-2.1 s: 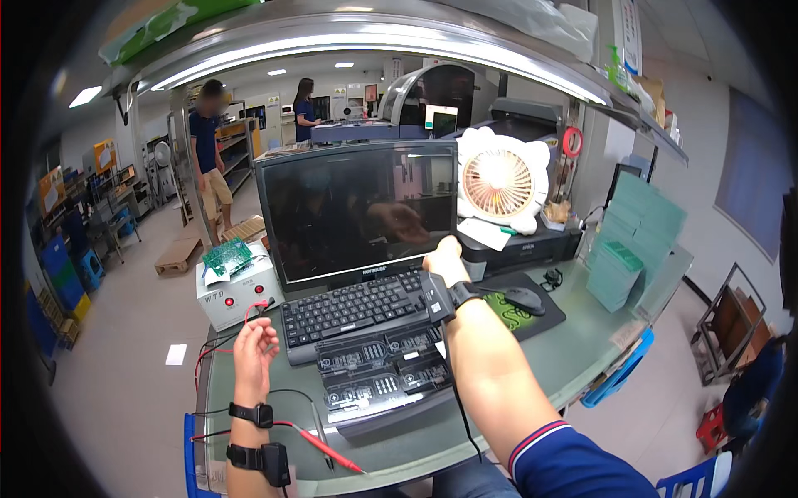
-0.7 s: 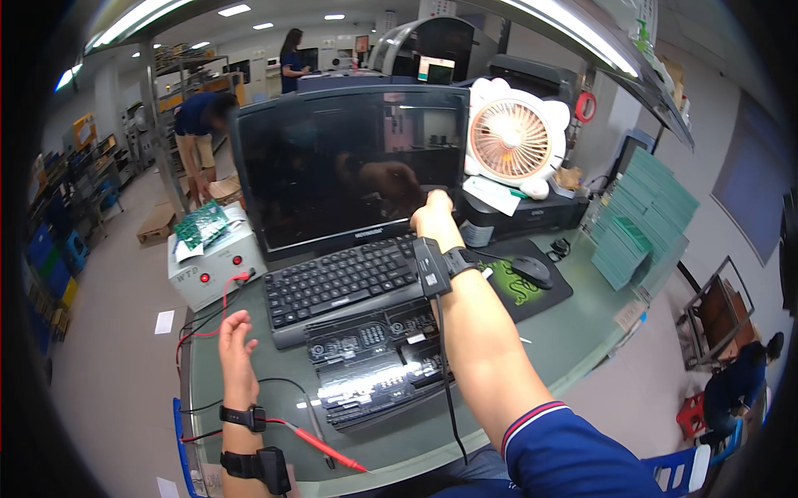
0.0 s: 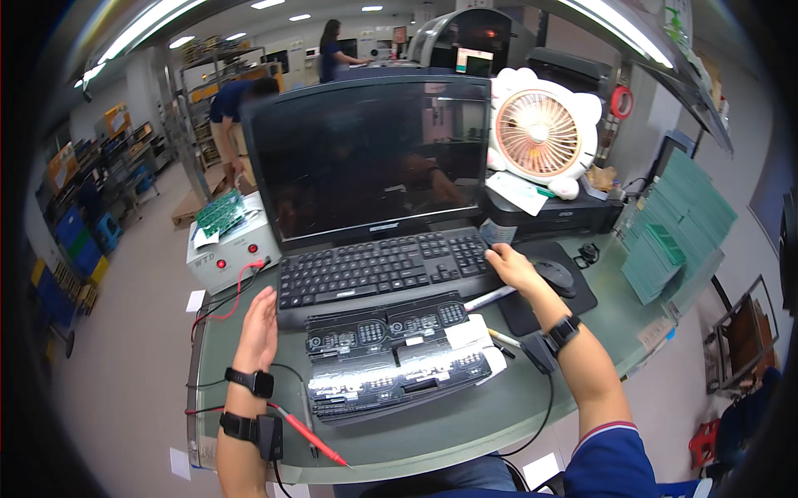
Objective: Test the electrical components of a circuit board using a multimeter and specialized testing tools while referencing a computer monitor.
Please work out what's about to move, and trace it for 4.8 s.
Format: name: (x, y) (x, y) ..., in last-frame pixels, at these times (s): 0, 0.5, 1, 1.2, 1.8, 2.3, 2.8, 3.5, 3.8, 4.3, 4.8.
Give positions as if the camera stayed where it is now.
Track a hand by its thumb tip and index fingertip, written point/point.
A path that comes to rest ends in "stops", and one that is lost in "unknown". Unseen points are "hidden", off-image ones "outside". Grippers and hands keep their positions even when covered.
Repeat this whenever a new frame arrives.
red test probe: (314, 439) (320, 448) (244, 402) (260, 397) (254, 421) stops
stack of black circuit boards: (397, 356) (397, 356) (397, 356) (397, 356) (397, 356) (395, 355) (394, 353) (388, 373) stops
black keyboard: (387, 270) (387, 270) (387, 270) (387, 270) (387, 270) (387, 270) (387, 270) (389, 272) (385, 283) (372, 289) (372, 289)
left hand: (269, 297)/(273, 287) (303, 422)/(281, 436) (255, 403)/(246, 401) (281, 405)/(262, 399) (240, 365)/(233, 362) (309, 316)/(320, 311) (306, 316)/(323, 321) (271, 290)/(272, 286) (263, 301)/(267, 294) (427, 443)/(437, 396) (425, 442)/(431, 393)
right hand: (488, 252)/(495, 248) (508, 265)/(504, 252) (502, 292)/(494, 279) (508, 309)/(498, 296) (499, 334)/(487, 305) (483, 383)/(498, 364) (474, 395)/(486, 374) (499, 265)/(503, 249) (486, 260)/(497, 241) (469, 89)/(446, 95) (450, 206)/(437, 209)

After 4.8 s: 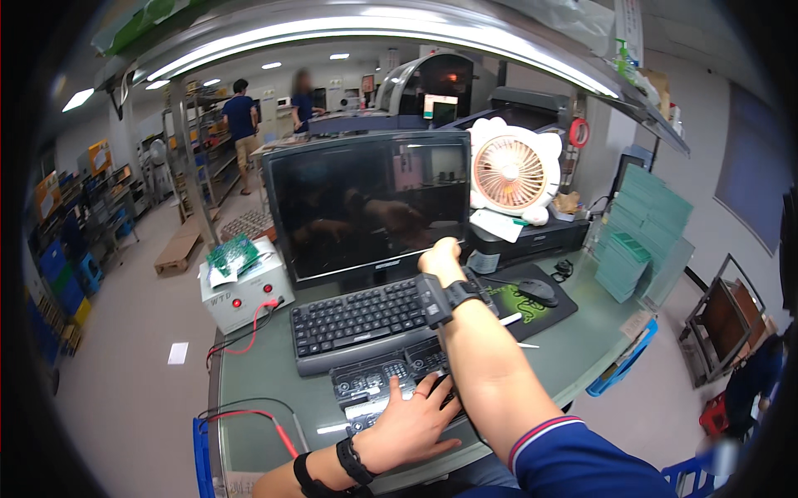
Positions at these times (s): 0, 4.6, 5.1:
right hand: (451, 243)/(438, 247) (525, 278)/(519, 271) (523, 277)/(515, 271)

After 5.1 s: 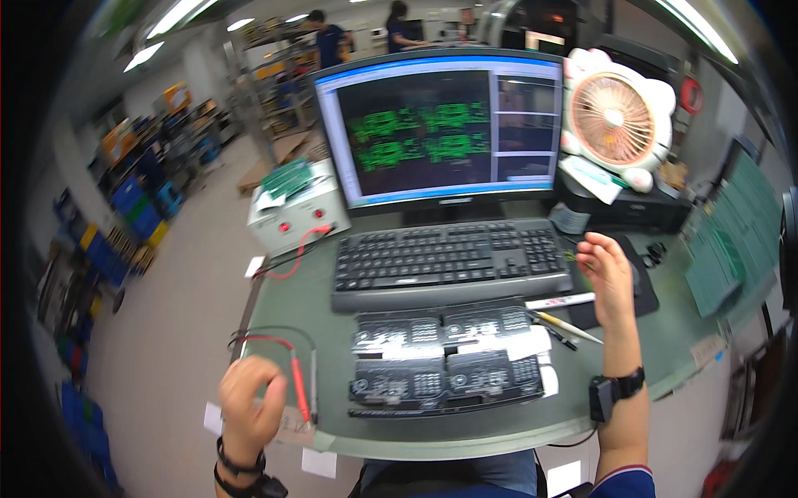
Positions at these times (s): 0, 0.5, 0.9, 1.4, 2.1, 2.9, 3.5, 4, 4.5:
red test probe: (299, 387) (285, 366) (189, 350) (266, 320) (307, 312) (384, 339) stops
gray test probe with black lead: (313, 383) (294, 357) (191, 339) (259, 301) (282, 281) (376, 318) stops
yellow and white pen-shaped knife: (567, 327) (567, 327) (567, 327) (558, 324) (588, 302) (615, 281) stops
black computer mouse: (637, 270) (637, 270) (637, 270) (637, 270) (637, 270) (611, 264) stops
left hand: (275, 390)/(267, 391) (287, 374)/(278, 369) (179, 319)/(187, 308) (257, 298)/(267, 261) (292, 275)/(314, 251) (393, 321)/(428, 348) stops
right hand: (596, 245)/(588, 236) (584, 254)/(572, 250) (625, 264)/(621, 257) (558, 325)/(557, 314) (629, 247)/(626, 233) (600, 280)/(611, 256) stops

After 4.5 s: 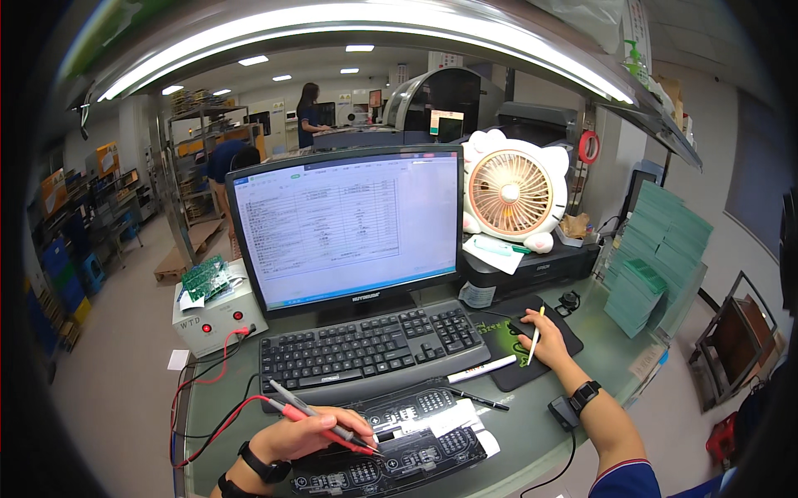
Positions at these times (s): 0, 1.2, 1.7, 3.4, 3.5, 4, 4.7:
red test probe: (327, 431) (329, 433) (330, 431) (330, 433) (330, 430) (324, 431) (318, 406)
gray test probe with black lead: (317, 416) (317, 417) (318, 415) (318, 415) (318, 414) (310, 413) (308, 389)
left hand: (331, 418)/(365, 433) (336, 420)/(369, 436) (336, 419)/(372, 432) (337, 418)/(370, 433) (336, 417)/(370, 432) (326, 410)/(363, 425) (322, 382)/(349, 391)

